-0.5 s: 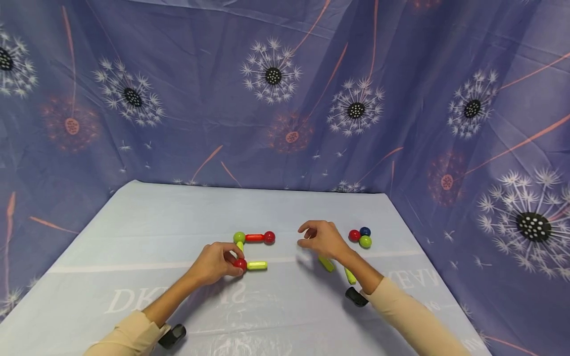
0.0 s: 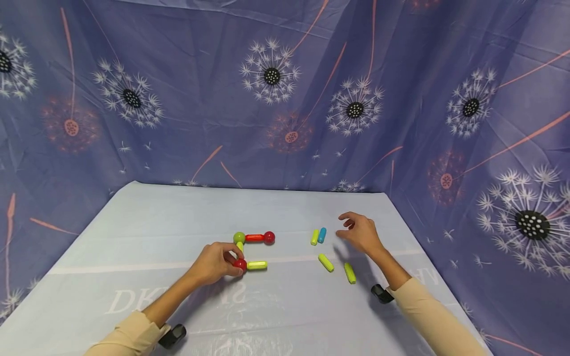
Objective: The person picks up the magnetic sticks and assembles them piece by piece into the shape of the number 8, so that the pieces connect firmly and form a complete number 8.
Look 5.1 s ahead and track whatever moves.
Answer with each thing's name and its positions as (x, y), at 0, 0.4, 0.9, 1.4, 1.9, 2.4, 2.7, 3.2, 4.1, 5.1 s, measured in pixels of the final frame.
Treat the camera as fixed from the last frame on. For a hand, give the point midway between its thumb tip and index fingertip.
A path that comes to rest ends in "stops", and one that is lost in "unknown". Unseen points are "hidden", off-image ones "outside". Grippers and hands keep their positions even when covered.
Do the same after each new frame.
red magnetic ball: (354, 235) (354, 235) (354, 234) (353, 234) (352, 233) (352, 230) (340, 229) (317, 234) (292, 253) (278, 264)
right hand: (340, 227) (353, 229) (355, 233) (354, 234) (353, 235) (352, 231) (339, 229) (315, 236) (289, 257) (274, 268)

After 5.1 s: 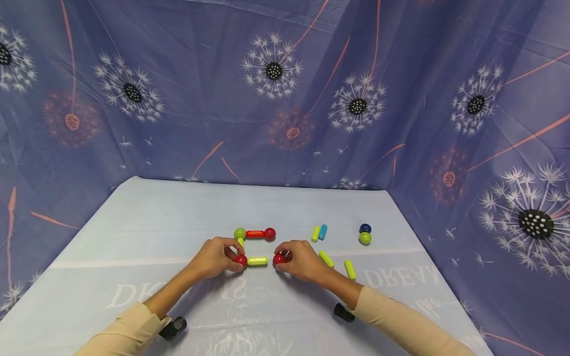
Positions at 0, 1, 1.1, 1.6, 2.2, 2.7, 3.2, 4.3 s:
yellow-green magnetic stick: (315, 233) (315, 233) (315, 233) (315, 233) (315, 232) (313, 233) (309, 232) (275, 239)
right hand: (275, 264) (274, 257) (279, 248) (313, 228) (314, 232) (312, 234) (307, 234) (274, 240)

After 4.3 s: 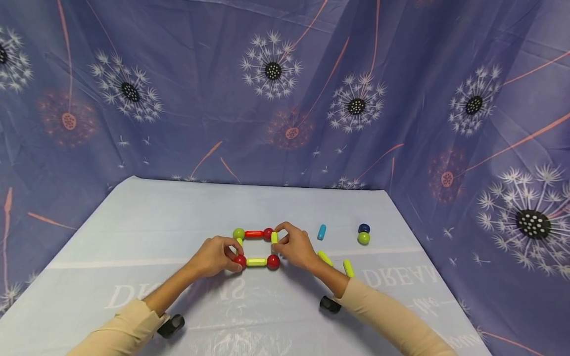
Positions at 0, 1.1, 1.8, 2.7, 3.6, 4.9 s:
red magnetic ball: (273, 262) (273, 262) (273, 262) (275, 253) (275, 243) (275, 242)
yellow-green magnetic stick: (256, 262) (256, 262) (256, 261) (260, 253) (260, 244) (259, 242)
red magnetic ball: (240, 261) (240, 260) (241, 260) (244, 252) (245, 243) (245, 241)
green magnetic ball: (238, 233) (238, 233) (239, 234) (242, 227) (243, 219) (244, 218)
red magnetic stick: (254, 234) (254, 234) (255, 234) (257, 228) (258, 219) (258, 219)
red magnetic ball: (268, 233) (268, 233) (269, 233) (271, 227) (272, 219) (272, 218)
yellow-green magnetic stick: (240, 243) (240, 243) (240, 242) (243, 237) (244, 229) (244, 228)
left hand: (240, 266) (240, 266) (240, 265) (244, 257) (246, 246) (243, 241)
right hand: (273, 241) (268, 241) (269, 240) (275, 255) (276, 245) (293, 232)

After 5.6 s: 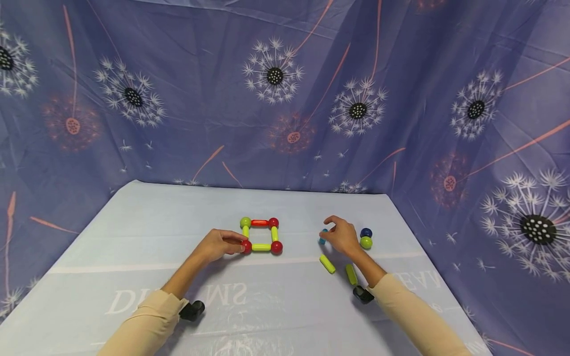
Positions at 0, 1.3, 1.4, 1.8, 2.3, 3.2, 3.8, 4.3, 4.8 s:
blue magnetic stick: (323, 236) (323, 235) (323, 235) (315, 232) (299, 232) (271, 248) (256, 256) (252, 259) (250, 258)
right hand: (323, 230) (322, 235) (322, 235) (314, 231) (299, 234) (272, 253) (256, 261) (251, 263) (250, 263)

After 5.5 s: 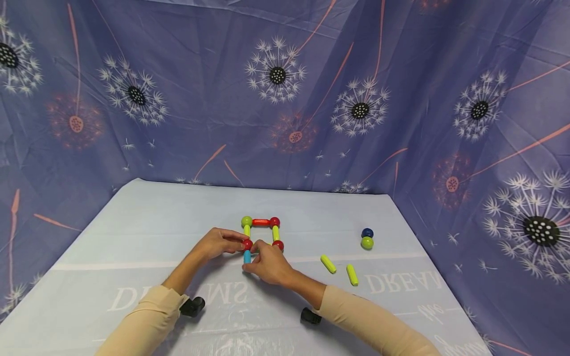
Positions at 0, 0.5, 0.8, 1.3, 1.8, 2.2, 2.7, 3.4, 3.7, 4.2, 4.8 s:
right hand: (246, 264) (245, 263) (245, 263) (261, 249) (294, 238) (318, 236) (344, 231) (369, 237) (368, 240) stops

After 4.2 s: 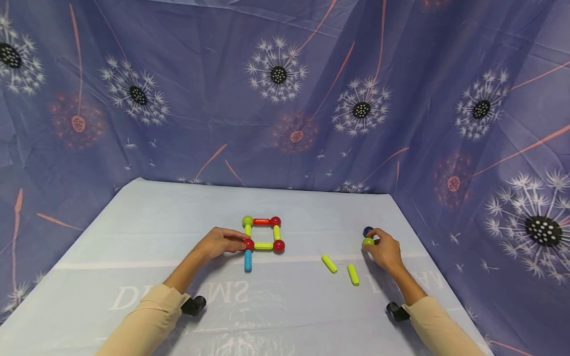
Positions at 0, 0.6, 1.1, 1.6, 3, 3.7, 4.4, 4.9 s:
green magnetic ball: (368, 243) (366, 242) (352, 238) (326, 234) (257, 270) (250, 279) (248, 276) (249, 275)
right hand: (369, 244) (366, 243) (352, 238) (323, 234) (251, 274) (245, 285) (243, 280) (243, 279)

